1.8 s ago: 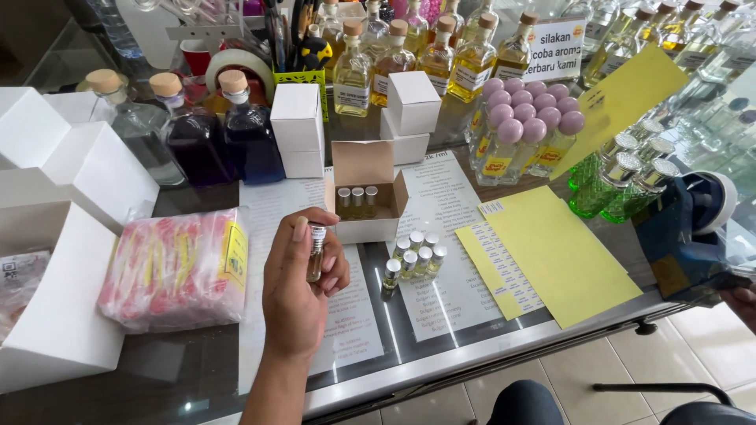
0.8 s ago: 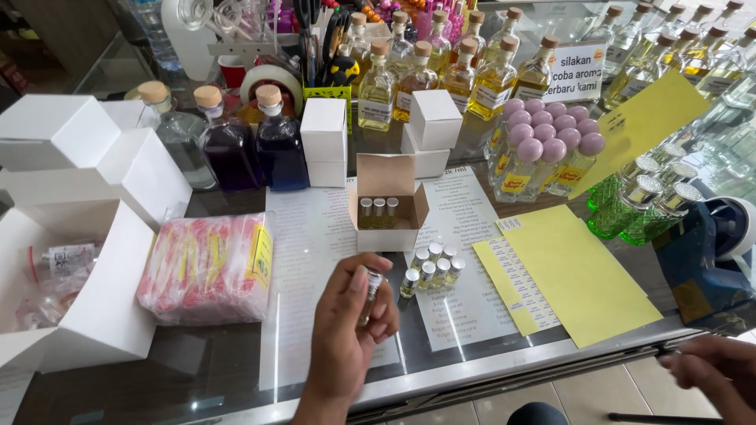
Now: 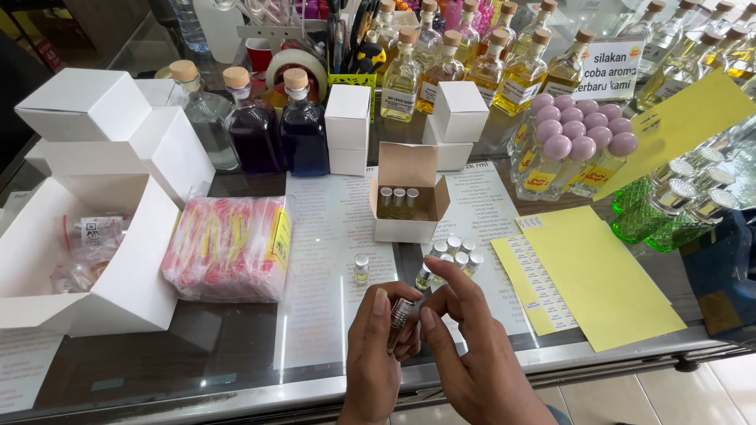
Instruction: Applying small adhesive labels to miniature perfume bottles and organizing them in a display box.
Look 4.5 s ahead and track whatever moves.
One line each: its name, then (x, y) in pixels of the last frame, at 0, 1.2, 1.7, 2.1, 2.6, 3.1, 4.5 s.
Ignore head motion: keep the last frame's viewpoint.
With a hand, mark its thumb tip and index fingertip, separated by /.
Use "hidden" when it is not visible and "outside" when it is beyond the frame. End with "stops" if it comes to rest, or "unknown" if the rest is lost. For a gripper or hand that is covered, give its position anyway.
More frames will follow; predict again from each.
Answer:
mini perfume bottle with silver cap: (398, 322) (391, 304) (396, 306) (398, 323) (388, 314) (388, 299) (371, 259)
left hand: (382, 296)/(418, 304) (375, 284)/(404, 277) (393, 296)/(407, 289) (397, 311)/(403, 296) (397, 306)/(376, 279) (396, 303)/(356, 252) (374, 258)/(362, 237)
right hand: (425, 318)/(429, 260) (457, 300)/(446, 302) (391, 327)/(389, 315) (389, 334)/(408, 335) (391, 320)/(405, 324) (385, 312)/(395, 291) (426, 284)/(423, 272)

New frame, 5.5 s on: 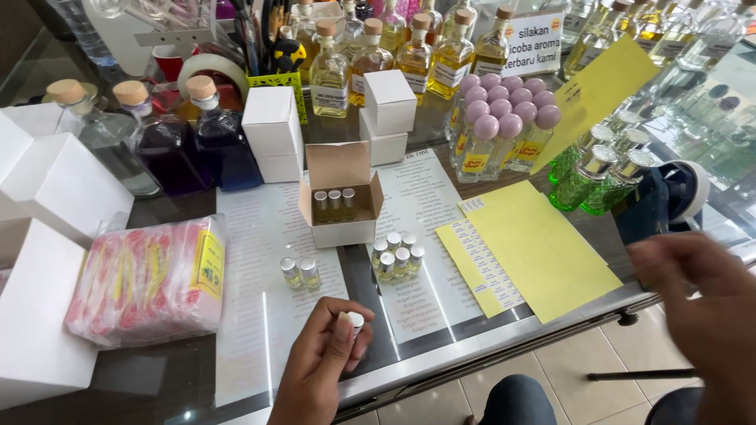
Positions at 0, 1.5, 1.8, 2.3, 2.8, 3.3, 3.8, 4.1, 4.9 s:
mini perfume bottle with silver cap: (352, 328) (321, 326) (317, 333) (315, 331) (314, 330) (315, 326) (304, 329) (319, 330) (320, 330)
left hand: (345, 320)/(373, 322) (316, 307)/(347, 310) (306, 306)/(346, 310) (300, 308)/(346, 308) (302, 311)/(348, 309) (306, 308)/(341, 314) (275, 310)/(309, 304) (300, 315)/(321, 302) (311, 314)/(274, 297)
right hand: (644, 251)/(640, 247) (680, 316)/(661, 314) (441, 352)/(453, 262) (338, 327)/(349, 252) (334, 324)/(342, 256) (335, 322)/(333, 274) (319, 346)/(316, 329) (319, 349)/(322, 334) (325, 332)/(328, 323)

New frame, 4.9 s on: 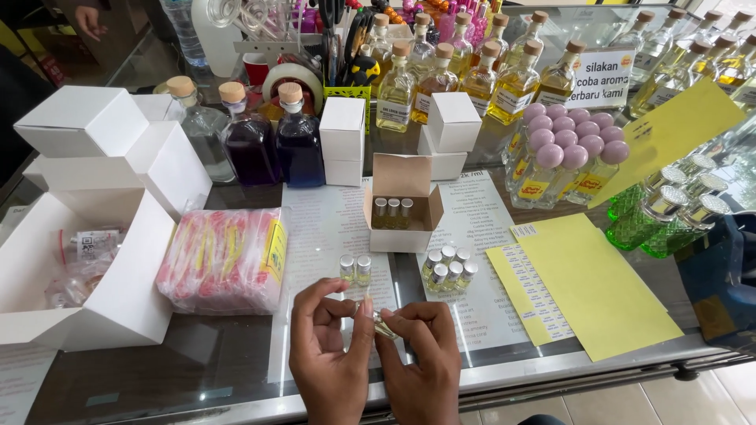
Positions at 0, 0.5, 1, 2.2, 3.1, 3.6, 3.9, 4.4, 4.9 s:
mini perfume bottle with silver cap: (364, 270) (364, 270) (362, 270) (351, 254) (346, 241) stops
mini perfume bottle with silver cap: (347, 269) (347, 269) (346, 269) (335, 259) (332, 248) stops
mini perfume bottle with silver cap: (378, 323) (377, 316) (377, 272) (366, 254) (360, 240) stops
mini perfume bottle with silver cap: (468, 275) (468, 275) (468, 275) (468, 275) (484, 308) (417, 322) (415, 325) (417, 316) (419, 318)
left hand: (370, 307)/(340, 286) (381, 299)/(347, 273) (372, 287)/(366, 241) (370, 270)/(365, 245) (405, 352)/(406, 329) (420, 332)/(425, 316) (414, 333)/(423, 319) (418, 319)/(428, 318) (409, 314)/(422, 330)
right hand: (377, 327)/(383, 319) (374, 322)/(376, 304) (380, 288)/(384, 266) (486, 281)/(493, 260) (488, 310)/(482, 285) (423, 316)/(434, 315) (423, 314)/(430, 315) (429, 305)/(431, 306) (436, 320)/(432, 312)

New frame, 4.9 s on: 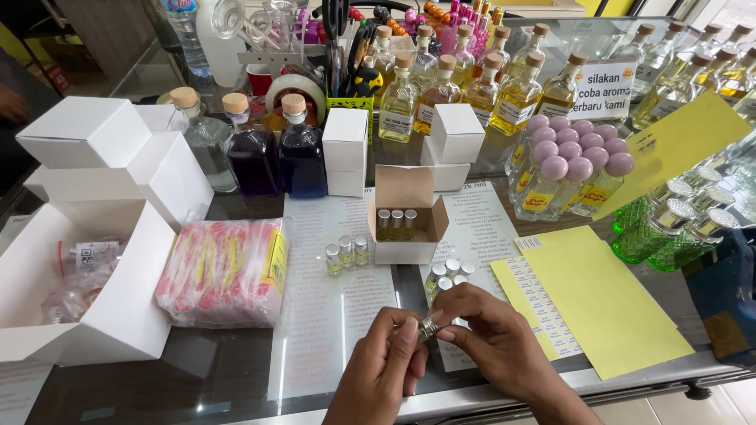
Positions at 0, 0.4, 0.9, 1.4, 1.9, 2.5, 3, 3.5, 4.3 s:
mini perfume bottle with silver cap: (424, 329) (413, 328) (422, 332) (475, 292) stops
mini perfume bottle with silver cap: (410, 222) (410, 222) (410, 222) (410, 222) (410, 222) (408, 233) (406, 247) (384, 271) (393, 265)
left hand: (414, 325)/(426, 342) (419, 337)/(412, 327) (418, 344)/(413, 328) (380, 262)/(357, 237) (373, 256)/(360, 209) (377, 269)/(349, 210) (378, 292)/(375, 243) (401, 279)/(394, 254) (395, 280)/(396, 255)
right hand: (441, 331)/(438, 324) (430, 313)/(425, 318) (436, 325)/(427, 320) (475, 295)/(471, 280) (470, 259)/(471, 251) (408, 217)/(416, 209) (418, 239)/(410, 222) (389, 255)/(402, 264) (395, 287)/(397, 239)

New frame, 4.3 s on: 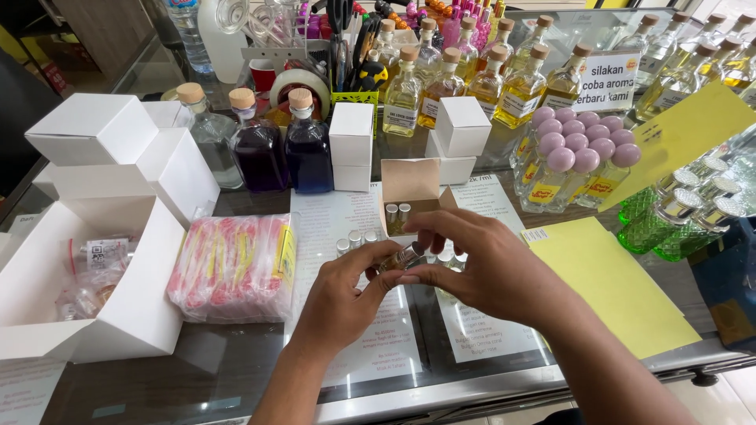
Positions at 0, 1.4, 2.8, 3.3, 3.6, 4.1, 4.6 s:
mini perfume bottle with silver cap: (400, 259) (395, 260) (402, 254) (400, 286) stops
left hand: (403, 274)/(403, 249) (406, 277)/(400, 249) (410, 268)/(401, 247) (411, 299)/(402, 279) (407, 297)/(394, 271) (379, 330)/(380, 315) (379, 331)/(380, 313)
right hand: (404, 280)/(405, 233) (416, 260)/(408, 250) (409, 257)/(409, 243) (738, 299)/(735, 283) outside (567, 298)/(572, 267) (567, 308)/(558, 260)

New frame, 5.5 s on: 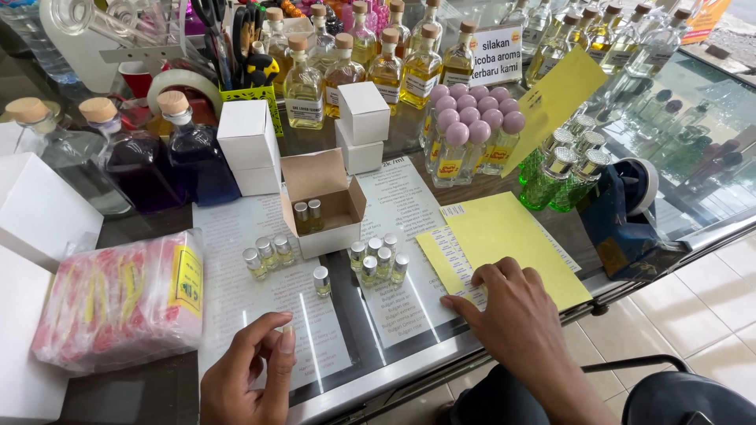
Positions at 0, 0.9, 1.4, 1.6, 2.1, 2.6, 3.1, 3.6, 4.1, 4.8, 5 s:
mini perfume bottle with silver cap: (321, 281) (321, 281) (321, 281) (321, 281) (321, 281) (318, 289) (328, 355) (331, 355) (335, 356) (317, 349) (326, 355)
small white adhesive label: hidden hidden hidden hidden hidden (445, 310) (344, 358) (331, 352) (334, 350) hidden hidden
left hand: (290, 342)/(291, 323) (290, 348)/(291, 326) (292, 349)/(292, 326) (292, 348)/(292, 325) (294, 346)/(294, 326) (330, 288)/(314, 275) (306, 336)/(345, 327) (309, 347)/(348, 337) (316, 347)/(349, 341) (302, 348)/(324, 332) (320, 339)/(330, 323)
right hand: (440, 301)/(473, 285) (453, 299)/(463, 297) (458, 304)/(462, 294) (458, 302)/(461, 295) (455, 305)/(462, 303) (452, 318)/(455, 309) (358, 357)/(367, 321) (343, 352)/(347, 328) (342, 353)/(345, 343) (325, 372)/(340, 314) (328, 374)/(344, 321)

